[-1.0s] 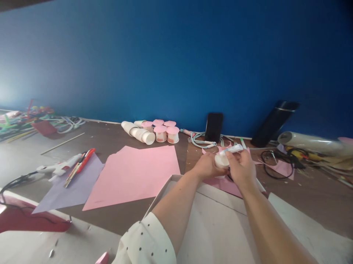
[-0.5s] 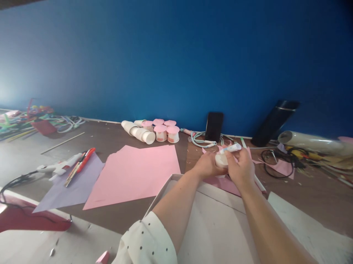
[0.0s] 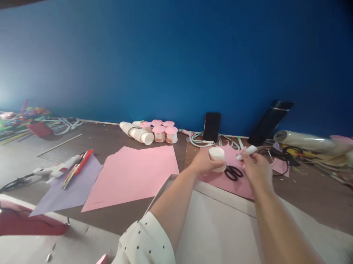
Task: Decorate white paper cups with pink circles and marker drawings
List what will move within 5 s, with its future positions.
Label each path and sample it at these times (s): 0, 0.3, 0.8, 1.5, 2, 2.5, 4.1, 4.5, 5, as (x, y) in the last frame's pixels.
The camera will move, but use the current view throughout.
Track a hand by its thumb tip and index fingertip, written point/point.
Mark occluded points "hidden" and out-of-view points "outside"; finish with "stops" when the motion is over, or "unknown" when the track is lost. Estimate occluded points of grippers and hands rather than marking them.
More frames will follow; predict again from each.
white paper cup: (217, 158) (207, 148) (194, 146) (194, 148) (192, 151) stops
white glue tube: (247, 152) (241, 153) (240, 158) (236, 162) (241, 164) stops
pink paper circle: hidden hidden hidden hidden hidden hidden (226, 150) (222, 153) (220, 153)
left hand: (227, 163)/(219, 152) (214, 151)/(205, 140) (201, 146)/(191, 142) (200, 150)/(183, 138) (209, 147)/(207, 141) unknown
right hand: (242, 151)/(241, 155) (236, 156)/(237, 158) (234, 160)/(238, 161) (233, 163)/(238, 164) (232, 160)/(231, 158) (224, 169)/(225, 167) (225, 156)/(228, 157) (220, 157)/(222, 155) (223, 155)/(222, 153)

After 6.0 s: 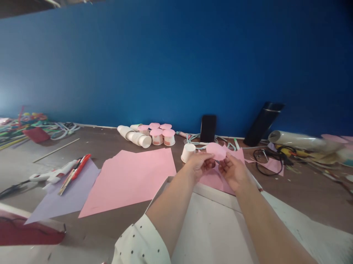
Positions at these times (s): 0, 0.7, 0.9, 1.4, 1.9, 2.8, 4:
white paper cup: (188, 153) (188, 153) (193, 155) (210, 157) (208, 162) (208, 165) (208, 165)
pink paper circle: (216, 151) (184, 141) (189, 143) (193, 136) (206, 148) (207, 146) (212, 150)
left hand: (216, 155)/(212, 154) (181, 143)/(180, 143) (184, 144)/(184, 145) (187, 139)/(187, 142) (201, 147)/(196, 149) (205, 146)/(198, 149) (210, 146)/(201, 150)
right hand: (225, 153)/(225, 154) (203, 157)/(206, 150) (194, 159)/(200, 147) (206, 161)/(212, 153) (204, 167)/(211, 157) (219, 154)/(216, 159) (222, 152)/(223, 157)

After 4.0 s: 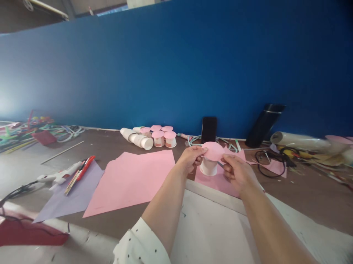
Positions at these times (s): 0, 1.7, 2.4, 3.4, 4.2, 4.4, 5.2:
pink paper circle: (213, 151) (212, 158) stops
left hand: (210, 147)/(202, 152) (206, 151)/(201, 155) (207, 150)/(201, 156) (209, 152)/(201, 157) (209, 152)/(202, 157) (208, 153)/(202, 157) (208, 152)/(210, 150)

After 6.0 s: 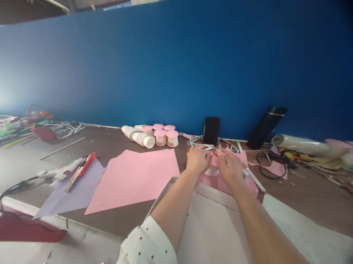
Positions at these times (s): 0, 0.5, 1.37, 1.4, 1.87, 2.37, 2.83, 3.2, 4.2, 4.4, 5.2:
left hand: (211, 153)/(213, 153) (210, 154)/(213, 154) (212, 153)/(215, 154) (212, 153)/(215, 154) (213, 152)/(210, 148) (216, 158)/(210, 149) (216, 159)/(209, 151) unknown
right hand: (219, 153)/(213, 154) (213, 157)/(213, 152) (212, 159)/(212, 152) (213, 158)/(212, 152) (227, 153)/(227, 151) (219, 157)/(223, 153) (218, 158)/(222, 154) (218, 158)/(224, 153) (209, 166)/(218, 155) (209, 166)/(218, 155) (220, 159)/(222, 148)

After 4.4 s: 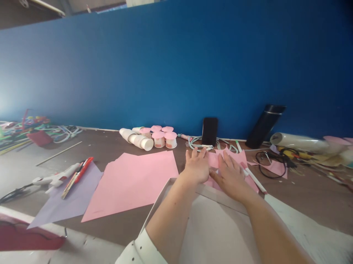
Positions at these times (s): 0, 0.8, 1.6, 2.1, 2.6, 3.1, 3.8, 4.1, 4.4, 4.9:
left hand: (205, 173)/(210, 153) (210, 168)/(209, 148) (209, 164)/(210, 152) (210, 163)/(211, 152) (211, 167)/(214, 152) stops
right hand: (208, 167)/(217, 155) (219, 160)/(221, 149) (214, 156)/(212, 152) (214, 157)/(213, 152) (231, 153)/(223, 154) unknown

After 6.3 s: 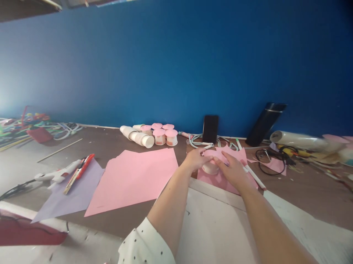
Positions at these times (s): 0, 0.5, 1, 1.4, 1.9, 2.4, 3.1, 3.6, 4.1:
white paper cup: (210, 168) (210, 168) (210, 168) (210, 168) (210, 168) (211, 167) (215, 162) stops
pink paper circle: (213, 156) (213, 157) (214, 157) (213, 157) (213, 158) (213, 157) (214, 149) (217, 153) (214, 150)
right hand: (216, 157)/(220, 152) (221, 155)/(224, 152) (220, 156)/(222, 152) (222, 155)/(225, 152) (221, 156)/(223, 152) (231, 152)/(230, 152) (236, 150)/(230, 152) (226, 151)/(227, 146) (226, 150)/(226, 145)

